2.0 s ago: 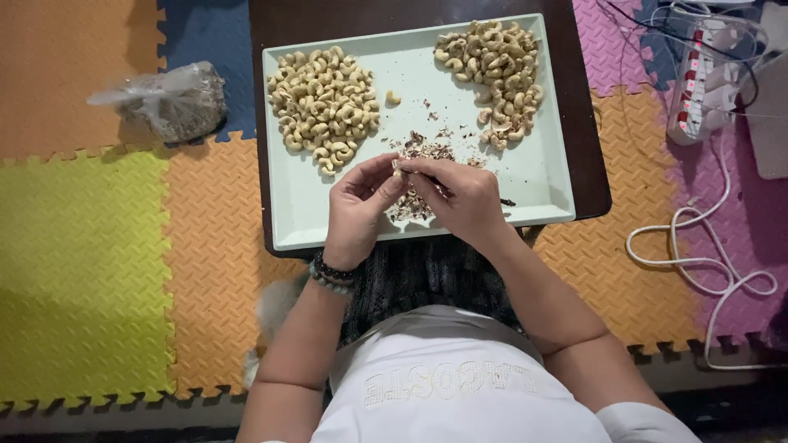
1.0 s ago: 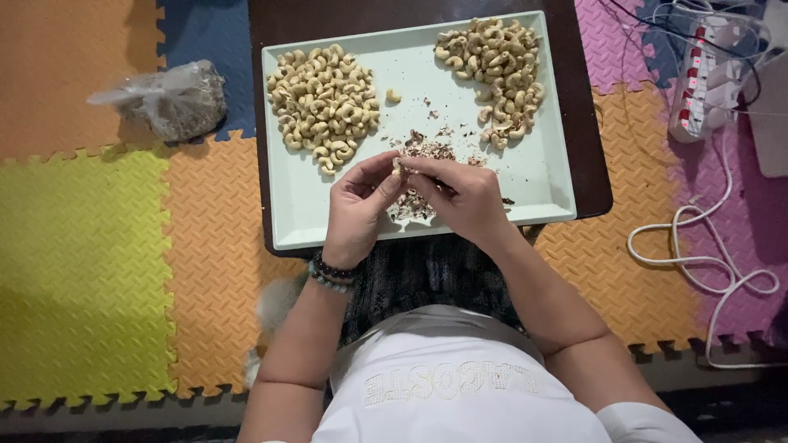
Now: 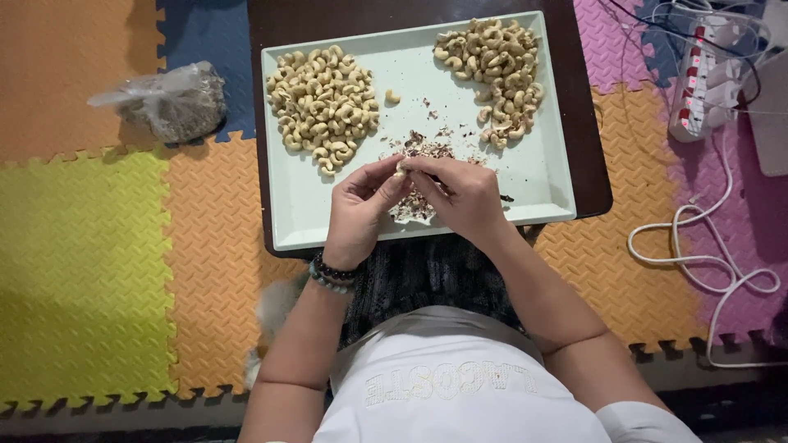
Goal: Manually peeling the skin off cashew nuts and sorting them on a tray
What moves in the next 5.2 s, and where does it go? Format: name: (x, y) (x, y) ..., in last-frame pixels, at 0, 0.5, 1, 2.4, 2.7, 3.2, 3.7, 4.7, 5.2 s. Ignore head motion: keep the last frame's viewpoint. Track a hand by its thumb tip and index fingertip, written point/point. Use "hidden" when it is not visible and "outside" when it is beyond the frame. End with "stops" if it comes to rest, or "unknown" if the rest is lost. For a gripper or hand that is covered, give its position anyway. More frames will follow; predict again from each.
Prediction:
small black-handled knife: (506, 198) (507, 203) (505, 203) (506, 205) (525, 206) (547, 202) (545, 198) (529, 209) (520, 216)
cashew nut: (484, 113) (484, 113) (484, 113) (484, 113) (484, 113) (484, 113) (486, 106) (426, 154) (416, 160)
left hand: (399, 177)/(398, 158) (400, 177)/(401, 151) (394, 177)/(391, 154) (387, 169)/(389, 168) (370, 154)/(370, 153) (409, 111)/(409, 83) (470, 109)/(479, 99) (418, 166)/(419, 144) (414, 171)/(411, 153)
right hand: (416, 168)/(405, 160) (423, 159)/(418, 152) (411, 172)/(402, 158) (417, 173)/(409, 163) (431, 177)/(420, 173) (452, 183)/(443, 173) (452, 184)/(444, 173) (436, 170)/(426, 159) (430, 170)/(417, 163)

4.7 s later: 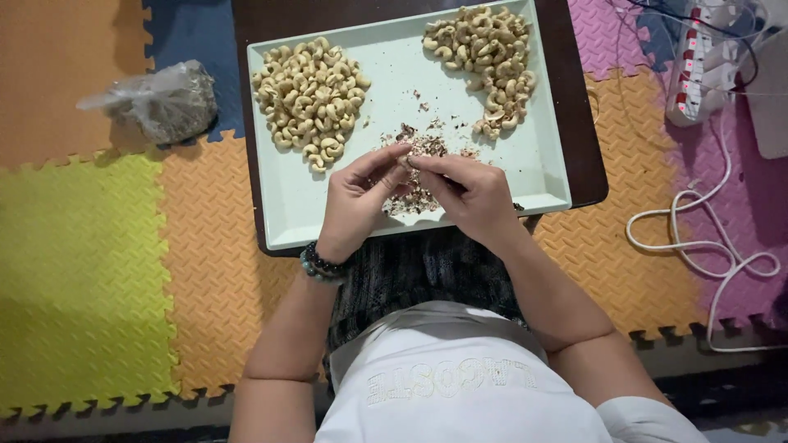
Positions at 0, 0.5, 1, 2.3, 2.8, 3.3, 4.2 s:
small black-handled knife: (517, 207) (508, 214) (504, 211) (503, 197) (503, 199) (492, 205) (490, 201)
cashew nut: (405, 159) (395, 166) (391, 162) (392, 169) (396, 162) (381, 164) (379, 163)
left hand: (405, 169)/(405, 147) (402, 174)/(398, 156) (392, 169)/(386, 160) (389, 178)/(392, 166) (391, 172)/(392, 151) (385, 173)/(382, 153) (383, 172)/(380, 153)
right hand: (423, 172)/(412, 161) (417, 173)/(402, 166) (415, 172)/(402, 155) (408, 174)/(396, 164) (410, 162)/(400, 152) (399, 175)/(390, 163) (395, 172)/(388, 161)

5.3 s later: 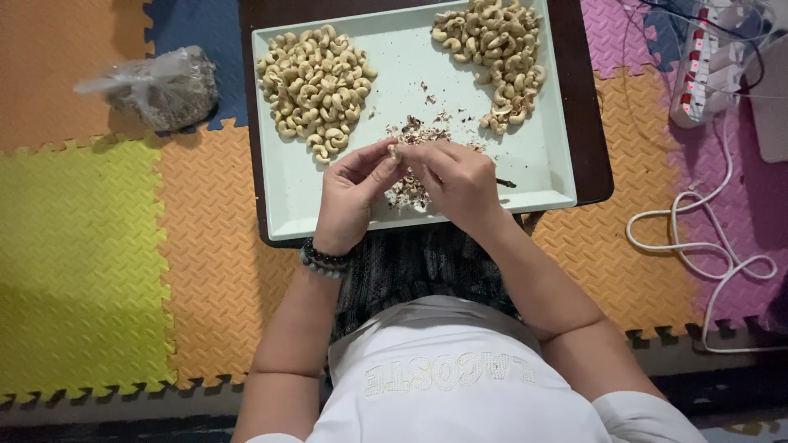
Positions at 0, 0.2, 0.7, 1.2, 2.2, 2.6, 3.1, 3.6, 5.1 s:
left hand: (392, 159)/(391, 140) (391, 157)/(391, 138) (394, 160)/(394, 140) (393, 158)/(395, 140) (398, 162)/(399, 144) (395, 160)/(395, 144) (397, 163)/(401, 156) (395, 161)/(397, 145) (385, 151)/(389, 140)

